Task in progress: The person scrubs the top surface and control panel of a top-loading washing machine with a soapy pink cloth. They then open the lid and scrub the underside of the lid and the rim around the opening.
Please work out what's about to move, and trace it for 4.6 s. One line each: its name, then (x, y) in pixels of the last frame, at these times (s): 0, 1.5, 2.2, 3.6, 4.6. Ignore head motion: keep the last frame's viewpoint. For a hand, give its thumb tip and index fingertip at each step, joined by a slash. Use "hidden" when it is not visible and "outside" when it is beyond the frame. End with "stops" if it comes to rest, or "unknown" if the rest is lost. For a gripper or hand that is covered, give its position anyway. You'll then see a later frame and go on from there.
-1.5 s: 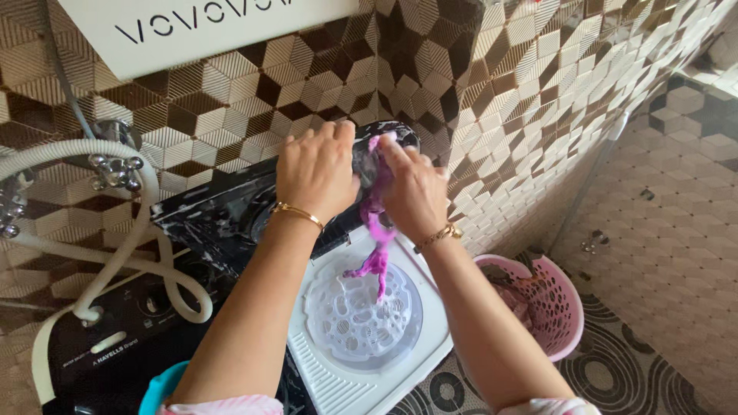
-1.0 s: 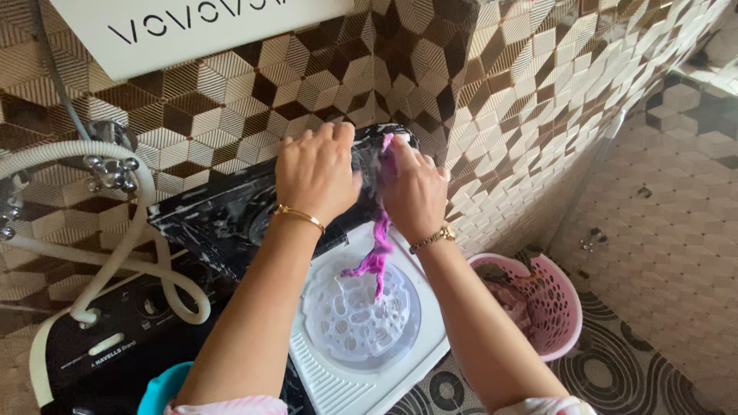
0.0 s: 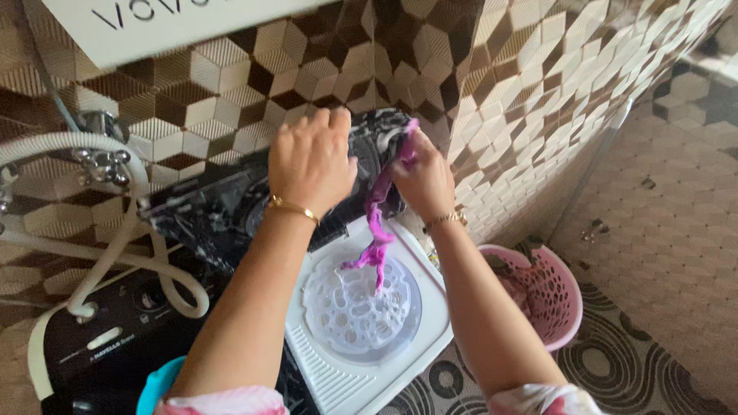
pink cloth: (376, 213) (400, 218) (272, 175) (227, 189) (185, 230)
black washing machine lid: (261, 201) (306, 203) (274, 215) (270, 211) (287, 209)
left hand: (354, 158)/(340, 129) (217, 199)/(197, 187) (196, 199)/(183, 188) (185, 206)/(187, 181) (203, 209)/(195, 192)
right hand: (399, 163)/(405, 145) (421, 152)/(421, 155) (278, 191)/(271, 160) (232, 212)/(236, 186) (190, 258)/(181, 240)

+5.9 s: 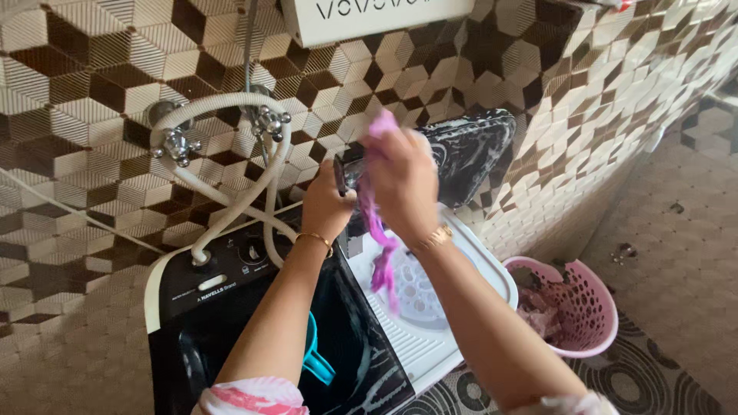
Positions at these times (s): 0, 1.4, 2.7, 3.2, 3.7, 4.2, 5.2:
pink cloth: (371, 213) (483, 204) (455, 257) (464, 277) (467, 251) (463, 274) (463, 275)
black washing machine lid: (438, 168) (430, 176) (446, 151) (435, 150) (425, 148) stops
left hand: (351, 186)/(338, 168) (393, 166)/(392, 160) (440, 121)/(437, 128) (432, 104)/(429, 108) (417, 111)/(412, 103) (408, 108)/(406, 116) (407, 107)/(405, 117)
right hand: (375, 152)/(367, 144) (508, 122)/(495, 122) (439, 201)/(442, 197) (440, 220)/(440, 236) (436, 265)/(424, 257) (435, 201)/(434, 191) (439, 205)/(431, 201)

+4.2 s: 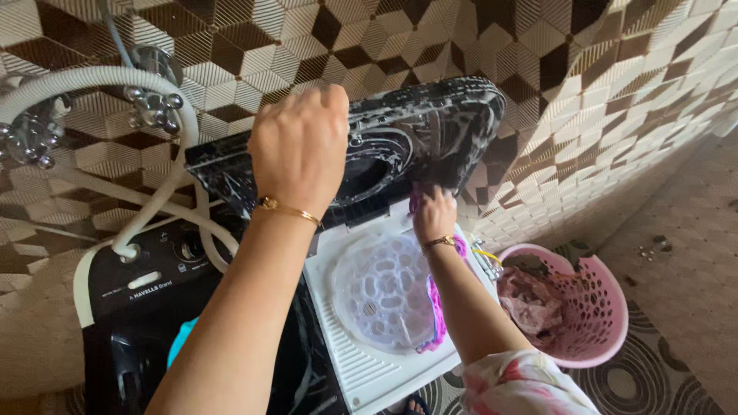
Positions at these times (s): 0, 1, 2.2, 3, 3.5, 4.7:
pink cloth: (436, 294) (434, 297) (433, 304) (406, 295) (404, 292) (267, 223)
black washing machine lid: (357, 159) (356, 158) (343, 166) (363, 163) (367, 164) (325, 170)
left hand: (329, 103)/(327, 114) (330, 99)/(328, 114) (240, 125)/(241, 120) (275, 224)/(256, 192) (276, 223)/(254, 192) (223, 165)/(196, 137)
right hand: (415, 200)/(417, 188) (418, 207)/(411, 200) (389, 266)/(378, 242) (312, 257)/(311, 251) (316, 267)/(315, 261) (242, 115)/(284, 137)

